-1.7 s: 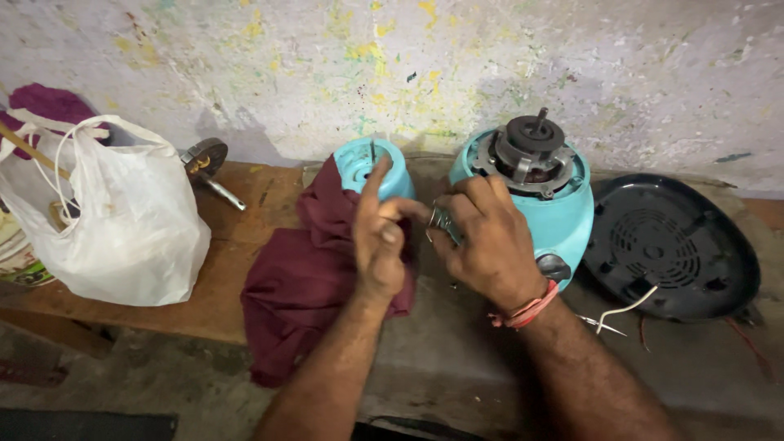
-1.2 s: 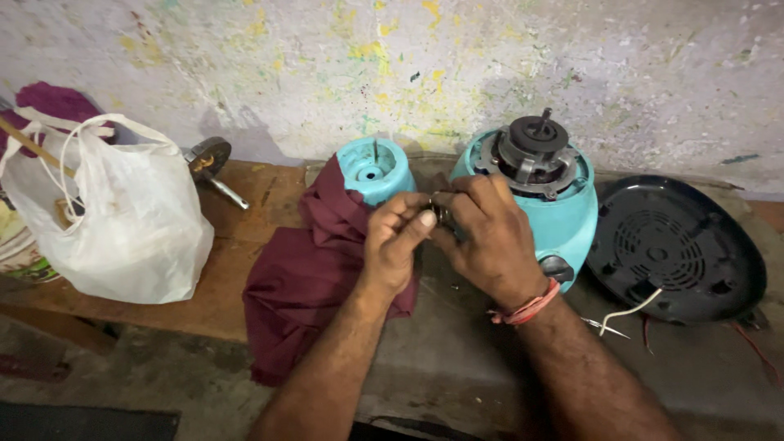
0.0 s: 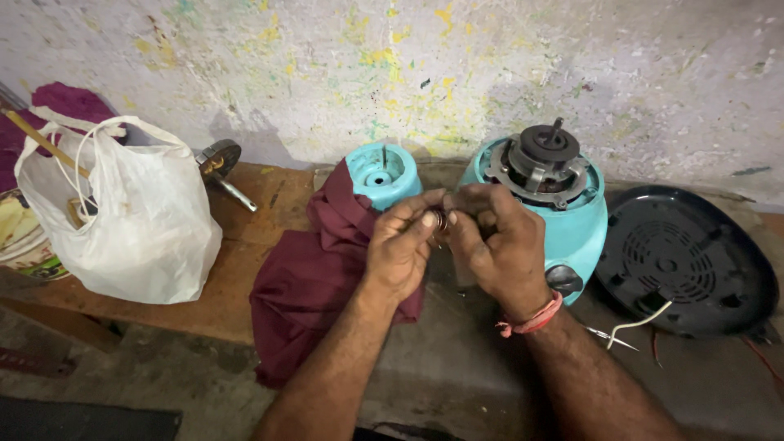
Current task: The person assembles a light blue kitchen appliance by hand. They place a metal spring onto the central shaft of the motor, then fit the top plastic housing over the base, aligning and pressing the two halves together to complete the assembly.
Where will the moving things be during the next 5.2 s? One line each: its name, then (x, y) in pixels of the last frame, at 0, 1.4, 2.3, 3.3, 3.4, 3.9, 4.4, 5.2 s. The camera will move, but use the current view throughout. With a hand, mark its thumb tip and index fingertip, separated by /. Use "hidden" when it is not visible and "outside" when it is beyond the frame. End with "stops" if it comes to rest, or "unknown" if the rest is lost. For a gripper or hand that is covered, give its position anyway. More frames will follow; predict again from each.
metal coil spring: (439, 219) hidden hidden (436, 217) (438, 213) (442, 222) (440, 220) (456, 236)
reddish-brown sandpaper strip: (462, 260) (458, 231) (456, 272) (439, 207) (440, 206) (442, 205) (444, 205) (453, 203)
left hand: (430, 217)/(440, 194) (442, 218)/(455, 214) (444, 223)/(455, 215) (426, 209)/(442, 202) (428, 218)/(445, 199) (435, 217)/(443, 210) (436, 220)/(447, 222) (454, 242)/(457, 244)
right hand: (457, 214)/(464, 194) (455, 210)/(466, 199) (460, 216)/(461, 206) (444, 224)/(444, 210) (449, 219)/(451, 207) (450, 219)/(447, 204) (454, 218)/(449, 202) (464, 208)/(458, 196)

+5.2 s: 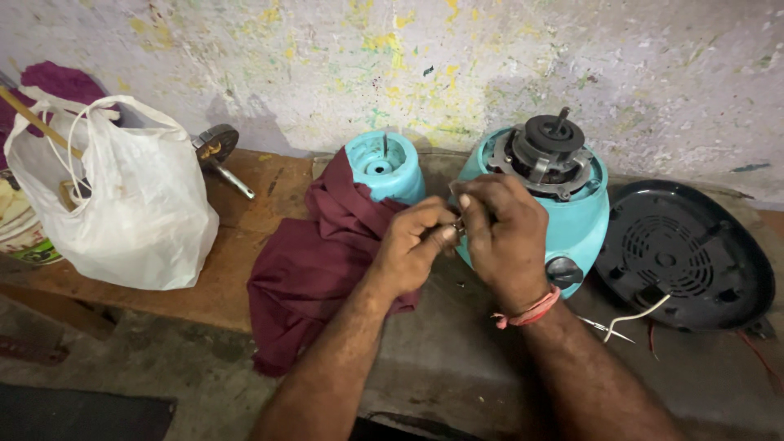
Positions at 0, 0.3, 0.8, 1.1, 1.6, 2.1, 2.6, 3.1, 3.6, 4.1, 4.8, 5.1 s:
metal coil spring: (457, 227) (456, 225) (454, 223) (453, 222) (459, 229) (456, 227) (453, 225) (450, 223) (453, 216) (397, 191) (405, 190) (429, 192)
reddish-brown sandpaper strip: (456, 192) (450, 196) (454, 197) (449, 197) (455, 194) (455, 197) (455, 194) (465, 197) (492, 201) (412, 236) (432, 287) (432, 287)
left hand: (454, 232)/(457, 234) (455, 228)/(461, 224) (465, 247)/(469, 244) (452, 227)/(454, 230) (459, 236)/(460, 238) (463, 250)/(463, 248) (458, 244)/(459, 246) (447, 231)/(446, 235) (447, 227)/(453, 222) (377, 182)/(395, 184) (419, 189)/(413, 182) (440, 199)/(429, 193)
right hand: (467, 197)/(461, 185) (463, 209)/(459, 194) (462, 200)/(465, 190) (460, 202)/(462, 196) (463, 191)/(469, 190) (465, 195)/(471, 193) (472, 191)/(478, 188) (476, 184)/(489, 186) (510, 172)/(519, 169) (419, 257)/(413, 245) (477, 213)/(485, 192) (499, 226)/(513, 213)

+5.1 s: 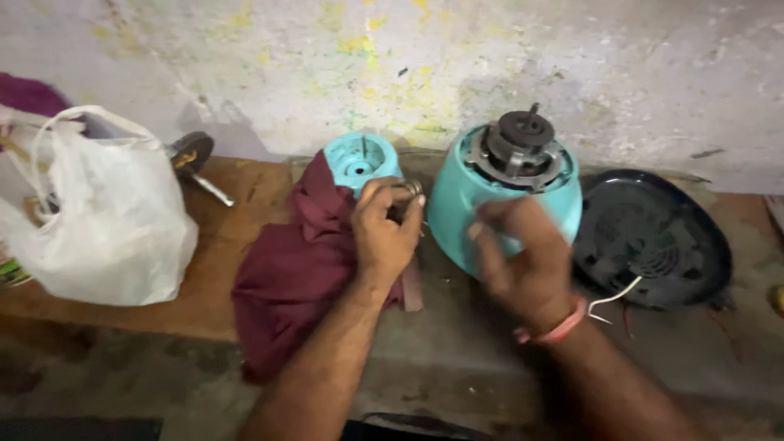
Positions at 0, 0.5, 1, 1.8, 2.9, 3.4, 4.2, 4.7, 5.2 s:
metal coil spring: (410, 191) (418, 196) (417, 202) (420, 220) hidden hidden hidden hidden hidden
left hand: (421, 198)/(410, 193) (422, 203)/(413, 197) (428, 200)/(419, 191) (424, 223)/(419, 205) (537, 164)/(515, 125) (539, 156)/(513, 130) (538, 141)/(506, 127) stops
right hand: (479, 222)/(491, 209) (524, 246)/(530, 238) (614, 218)/(611, 199) (585, 242)/(570, 218) (600, 190)/(598, 177) (597, 201)/(592, 187) (559, 192)/(567, 185) (551, 188)/(559, 185) (544, 190)/(547, 183)

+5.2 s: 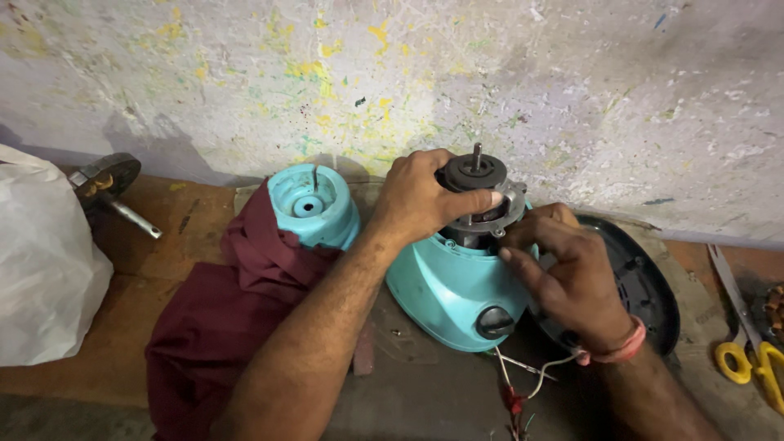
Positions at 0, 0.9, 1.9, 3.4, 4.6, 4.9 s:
left hand: (496, 201)/(466, 181) (497, 211)/(465, 186) (494, 214)/(470, 177) (495, 216)/(462, 176) (515, 263)/(508, 249) (518, 260)/(495, 258)
right hand: (505, 254)/(509, 247) (532, 265)/(530, 254) (503, 273)/(531, 210) (478, 284)/(497, 241) (541, 236)/(534, 194) (528, 233)/(523, 194)

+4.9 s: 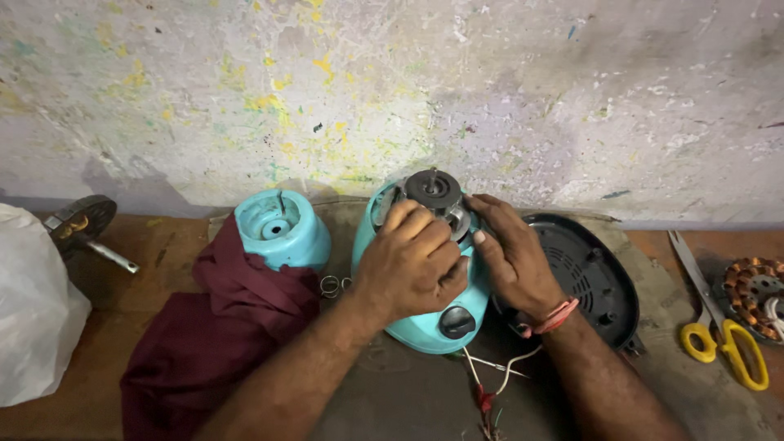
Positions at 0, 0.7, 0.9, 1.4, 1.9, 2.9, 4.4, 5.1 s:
left hand: (465, 261)/(444, 261) (423, 242)/(421, 220) (367, 205)/(375, 182) (378, 215)/(388, 182) (381, 217)/(393, 189) (379, 213)/(393, 181) (383, 214)/(396, 183) (383, 207)/(403, 179)
right hand: (478, 235)/(470, 200) (479, 232)/(472, 204) (476, 230)/(476, 194) (470, 243)/(463, 211) (468, 241)/(464, 214) (536, 305)/(544, 277) (609, 206)/(612, 199) (658, 281)/(661, 270)

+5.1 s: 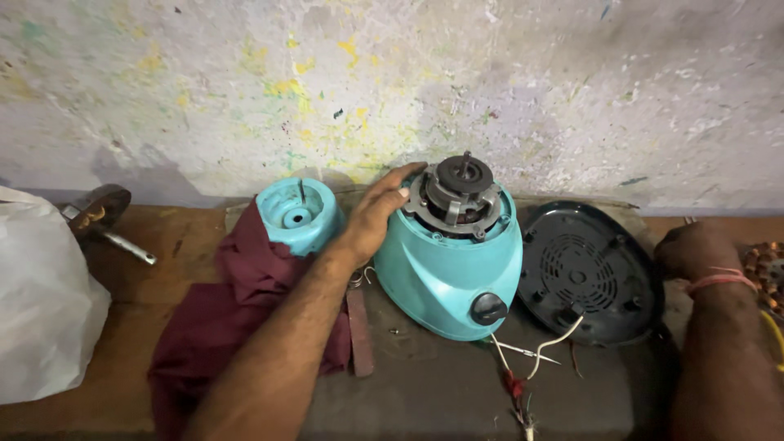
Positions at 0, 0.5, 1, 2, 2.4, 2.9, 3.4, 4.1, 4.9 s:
metal coil spring: (360, 277) (360, 277) (360, 277) (360, 277) (360, 277) (354, 282) (381, 261) (435, 218) (494, 137)
left hand: (404, 193)/(422, 166) (402, 192)/(418, 168) (403, 194)/(418, 170) (402, 193)/(418, 170) (403, 188)/(417, 162) (363, 273)/(352, 253) (350, 260)/(351, 254) (437, 242)/(439, 193) (442, 221)/(419, 167)
right hand: (669, 267)/(671, 256) (524, 199)/(539, 146) (471, 205)/(471, 158) (470, 202)/(473, 170) (474, 202)/(479, 158) (489, 192)/(485, 164) (485, 195)/(485, 164) (446, 246)/(451, 212) (502, 150)/(505, 135)

